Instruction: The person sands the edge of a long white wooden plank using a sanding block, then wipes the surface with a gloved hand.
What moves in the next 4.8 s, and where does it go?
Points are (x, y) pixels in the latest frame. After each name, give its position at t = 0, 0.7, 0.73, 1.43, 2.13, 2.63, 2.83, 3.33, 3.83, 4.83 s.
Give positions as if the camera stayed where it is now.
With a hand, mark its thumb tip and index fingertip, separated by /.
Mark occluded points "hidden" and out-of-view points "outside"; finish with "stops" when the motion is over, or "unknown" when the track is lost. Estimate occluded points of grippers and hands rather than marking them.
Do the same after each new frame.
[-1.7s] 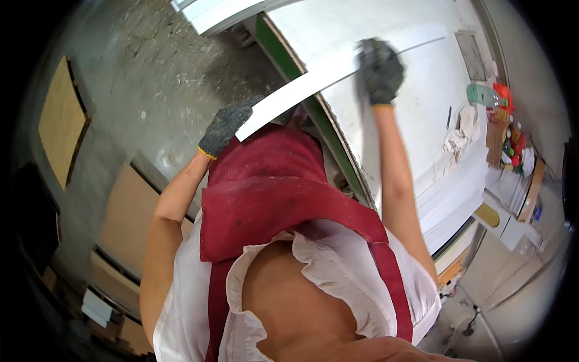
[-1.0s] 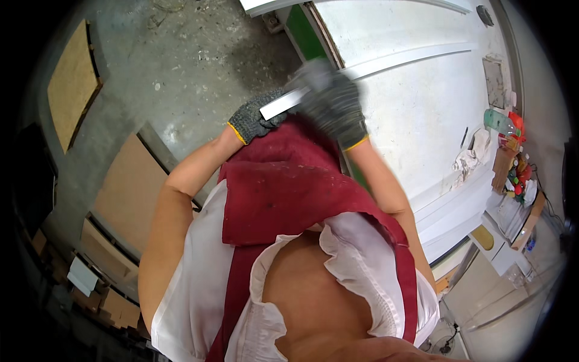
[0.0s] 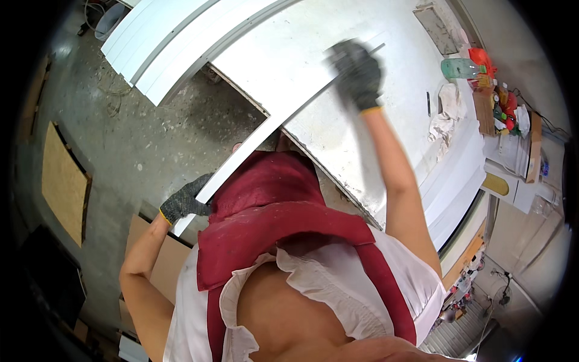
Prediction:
long white wooden plank: (278, 118) (280, 123) (298, 106) (286, 119) (305, 103) (292, 126) (292, 129) (301, 112) (288, 127) (272, 138)
small gray sanding block: (339, 56) (303, 100) (279, 121) (403, 35) (279, 120) (408, 32) (399, 40) (282, 131) (394, 48) (295, 114)
left hand: (213, 213)/(220, 175) (223, 200)/(218, 167) (222, 199)/(218, 166) (229, 197)/(230, 172) (243, 194)/(237, 170) (244, 193)/(239, 163) (251, 191)/(253, 156) (246, 190)/(242, 157) (238, 189)/(232, 154) (241, 194)/(237, 156)
right hand: (332, 65)/(332, 50) (291, 111)/(293, 99) (278, 130)/(278, 117) (401, 38)/(405, 29) (281, 140)/(274, 125) (405, 37)/(410, 28) (395, 42)/(396, 31) (282, 147)/(279, 131) (405, 49)/(410, 40) (301, 117)/(305, 100)

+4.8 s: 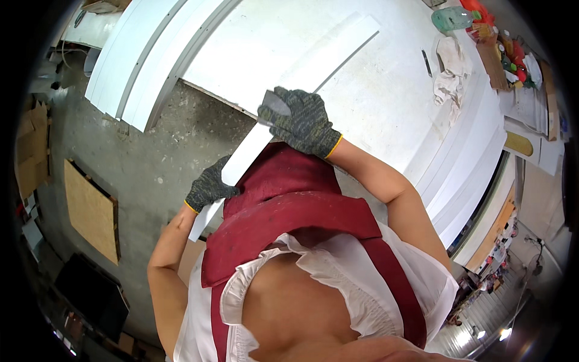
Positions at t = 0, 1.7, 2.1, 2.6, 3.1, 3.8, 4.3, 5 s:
long white wooden plank: (262, 132) (276, 124) (276, 125) (265, 128) (265, 134) (270, 123) (264, 118) (252, 130)
small gray sanding block: (274, 105) (352, 50) (350, 54) (270, 85) (272, 87) (235, 156) (241, 142) (250, 97)
left hand: (241, 194)/(233, 157) (243, 193)/(237, 158) (244, 193)/(238, 157) (258, 168)/(254, 135) (242, 191)/(243, 168) (239, 191)/(237, 167) (229, 167)/(238, 154) (257, 152)/(262, 130)
right hand: (280, 107)/(281, 88) (345, 66)/(349, 47) (342, 69)/(346, 48) (274, 99)/(268, 85) (274, 102)/(278, 87) (247, 152)/(241, 136) (247, 156)/(242, 144) (265, 109)/(255, 94)

